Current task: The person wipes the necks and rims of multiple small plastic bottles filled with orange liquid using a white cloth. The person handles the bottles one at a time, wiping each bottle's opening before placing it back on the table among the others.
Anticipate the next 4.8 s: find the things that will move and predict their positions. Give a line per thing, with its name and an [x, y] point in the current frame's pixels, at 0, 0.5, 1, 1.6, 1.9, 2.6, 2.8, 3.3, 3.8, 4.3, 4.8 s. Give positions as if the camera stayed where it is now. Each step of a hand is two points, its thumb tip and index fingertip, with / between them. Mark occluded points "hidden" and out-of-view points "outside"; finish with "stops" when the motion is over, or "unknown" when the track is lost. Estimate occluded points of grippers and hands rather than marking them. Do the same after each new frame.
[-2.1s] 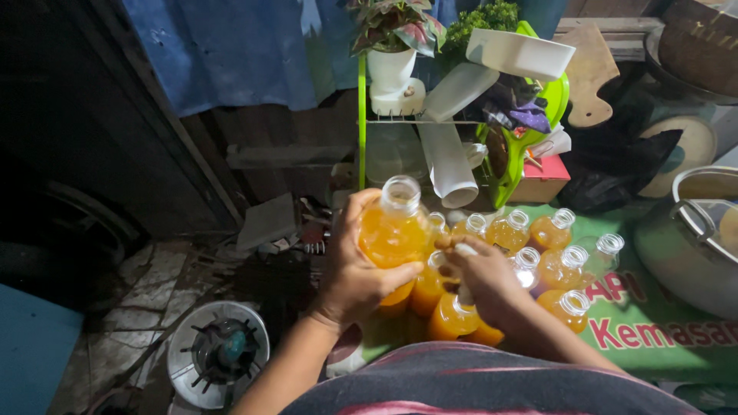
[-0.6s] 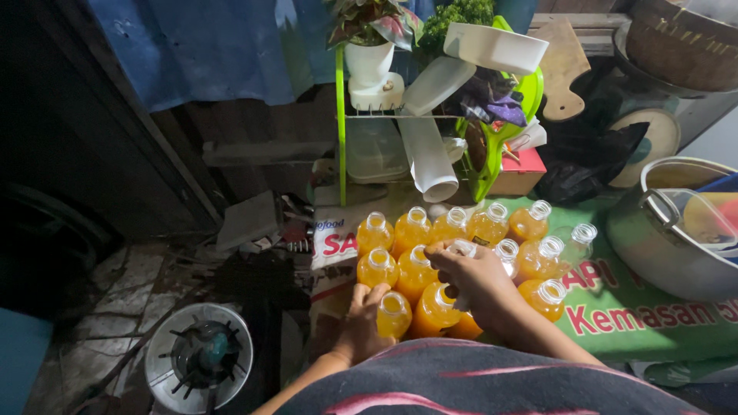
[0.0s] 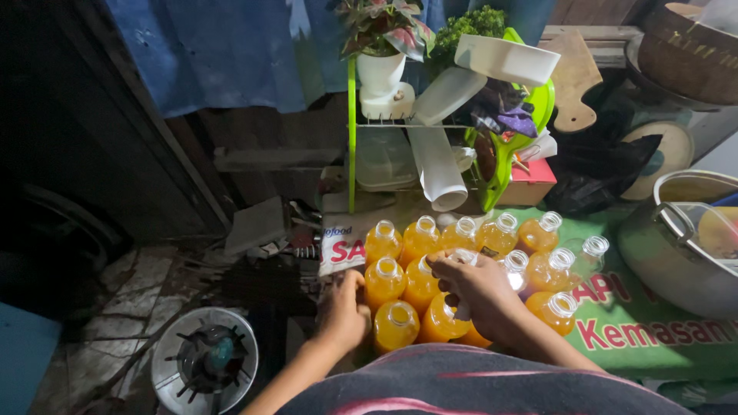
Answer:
small plastic bottle of orange drink: [384, 282] [391, 281] [371, 281] [381, 245] [405, 248] [415, 229] [425, 219] [408, 220] [404, 229] [408, 218] [415, 214]
small white wiping cloth: [461, 261] [458, 282] [452, 284] [400, 233] [435, 256] [431, 293] [429, 291] [425, 288] [427, 293] [428, 298] [423, 289]
left hand: [363, 306]/[363, 279] [400, 283]/[388, 257] [379, 272]/[369, 255] [388, 225]/[379, 209] [418, 228]/[405, 205] [434, 195]/[429, 170] [460, 224]/[426, 166] [441, 241]/[397, 189] [433, 253]/[399, 200] [443, 243]/[402, 186] [456, 247]/[398, 183]
right hand: [432, 260]/[436, 268] [460, 247]/[445, 258] [457, 257]/[441, 260] [416, 212]/[397, 206] [432, 236]/[416, 232] [436, 233]/[409, 241] [433, 235]/[410, 238] [433, 245]/[408, 245] [447, 207]/[424, 220] [428, 250]/[399, 257] [431, 242]/[406, 244]

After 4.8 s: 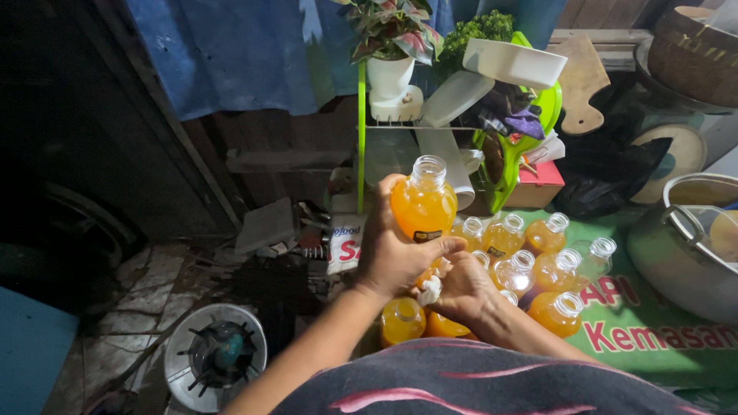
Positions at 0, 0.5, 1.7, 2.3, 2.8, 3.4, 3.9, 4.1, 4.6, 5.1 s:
small plastic bottle of orange drink: [423, 213] [413, 217] [390, 235] [385, 254] [393, 270] [392, 271] [396, 280] [404, 284] stops
small plastic bottle of orange drink: [556, 272] [556, 272] [556, 272] [556, 272] [556, 272] [556, 272] [556, 272] [556, 272] [556, 272] [575, 275]
small white wiping cloth: [430, 288] hidden [430, 218] [406, 243] hidden hidden [442, 248] [505, 240] [618, 257] [603, 265]
left hand: [463, 244]/[407, 181] [443, 240]/[402, 190] [417, 264]/[388, 214] [403, 287]/[383, 241] [403, 297]/[377, 252] [395, 289]/[383, 257] [388, 285]/[383, 251] [410, 251]/[403, 223] [550, 265]/[539, 237] [599, 287]/[578, 262]
right hand: [439, 242]/[414, 244] [435, 238]/[428, 233] [393, 241]/[399, 209] [381, 256]/[392, 232] [387, 274]/[394, 246] [390, 282]/[394, 254] [416, 255]/[421, 254] [501, 235]/[490, 227] [598, 270]/[605, 257] [598, 281]/[601, 256]

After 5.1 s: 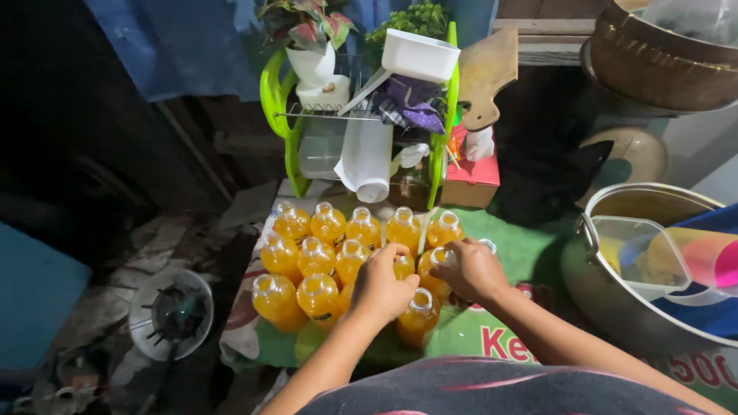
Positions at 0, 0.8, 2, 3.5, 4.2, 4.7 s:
small plastic bottle of orange drink: [437, 269] [436, 240] [449, 218] [444, 217] [458, 203] [458, 199]
small white wiping cloth: [445, 258] [462, 202] hidden [489, 211] [468, 295] [471, 285]
left hand: [415, 277]/[404, 252] [459, 276]/[432, 215] [487, 242]/[463, 192] [485, 232]/[458, 190] [490, 233]/[493, 175] [516, 235]/[472, 185]
right hand: [434, 273]/[448, 249] [444, 221]/[458, 203] [452, 251]/[442, 270] [493, 222]/[490, 210] [478, 211]/[443, 225] [482, 211]/[456, 212]

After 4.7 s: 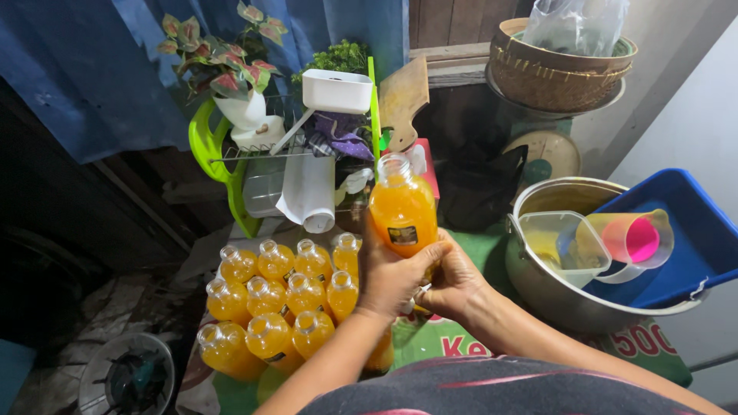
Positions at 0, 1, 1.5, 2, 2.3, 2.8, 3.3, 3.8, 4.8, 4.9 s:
small plastic bottle of orange drink: [404, 217] [392, 240] [396, 242] [402, 229] [421, 228] [424, 225] [419, 221] [416, 224] [400, 234] [401, 232]
small white wiping cloth: [420, 296] [413, 212] [429, 254] [435, 295] [420, 313] [419, 313] [425, 312] [431, 310] stops
left hand: [447, 245]/[405, 204] [412, 270]/[390, 227] [422, 266]/[395, 231] [434, 258]/[403, 215] [447, 268]/[423, 205] [458, 262]/[411, 201] [458, 238]/[399, 198] [446, 242]/[402, 202] [425, 255]/[399, 210] [427, 255]/[399, 209]
right hand: [423, 225]/[400, 230] [425, 200]/[400, 195] [429, 227]/[410, 219] [424, 266]/[410, 277] [434, 251]/[400, 265] [438, 237]/[412, 241] [424, 238]/[400, 242] [418, 254]/[416, 265] [433, 210]/[409, 212] [433, 218]/[412, 223]

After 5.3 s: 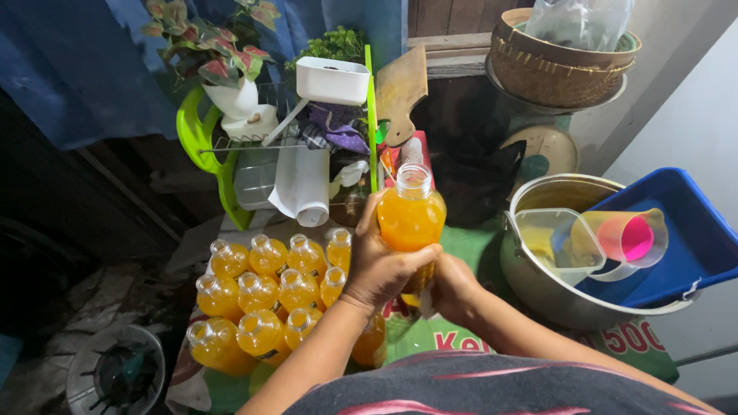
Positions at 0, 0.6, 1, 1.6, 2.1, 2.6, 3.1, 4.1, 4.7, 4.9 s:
small plastic bottle of orange drink: [411, 219] [428, 217] [421, 210] [398, 219] [378, 210] [391, 219] [452, 193] [471, 222] [460, 232] [455, 229]
small white wiping cloth: [427, 300] [412, 303] [428, 271] [446, 233] [405, 180] [415, 203] [476, 169] [498, 188] [499, 209] [486, 229]
left hand: [438, 245]/[410, 193] [460, 257]/[411, 187] [461, 243]/[398, 190] [429, 245]/[388, 201] [408, 247]/[376, 179] [397, 262]/[388, 168] [490, 228]/[434, 176] [487, 273]/[439, 181] [486, 270]/[430, 192] [482, 266]/[428, 190]
right hand: [419, 250]/[396, 255] [430, 234]/[405, 233] [420, 235]/[396, 238] [426, 219]/[419, 222] [360, 219]/[383, 161] [372, 224]/[380, 177] [427, 188]/[450, 159] [490, 216]/[436, 187] [497, 221]/[441, 199] [498, 211]/[444, 197]

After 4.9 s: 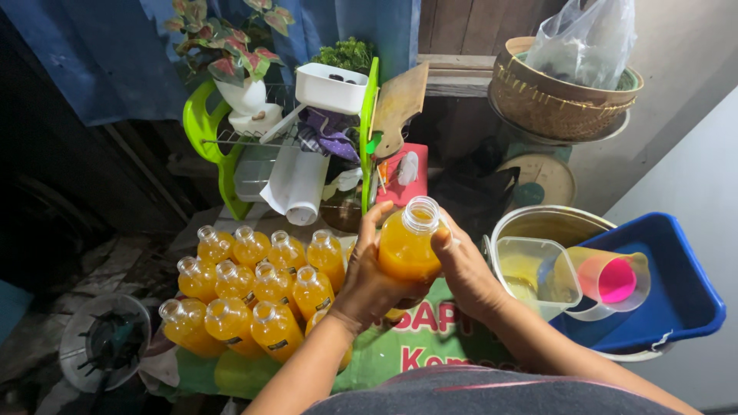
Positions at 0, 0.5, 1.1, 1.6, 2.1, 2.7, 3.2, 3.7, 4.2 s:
small plastic bottle of orange drink: [411, 246] [399, 226] [419, 237] [404, 242] [364, 229] [378, 225] [409, 242] [415, 255] [399, 251]
small white wiping cloth: [438, 249] [416, 286] [396, 318] [429, 314] [435, 258] [427, 258] [401, 319] [428, 337] [440, 316]
left hand: [432, 284]/[394, 204] [422, 267]/[400, 205] [447, 271]/[416, 204] [438, 266]/[400, 202] [402, 243]/[353, 199] [419, 241]/[369, 196] [439, 269]/[396, 208] [403, 304]/[421, 223] [416, 287]/[405, 220]
right hand: [443, 233]/[408, 213] [435, 245]/[397, 251] [409, 255]/[385, 263] [403, 265]/[394, 273] [435, 243]/[421, 233] [412, 248]/[397, 265] [407, 246]/[381, 259] [387, 266]/[371, 302] [404, 267]/[406, 283]

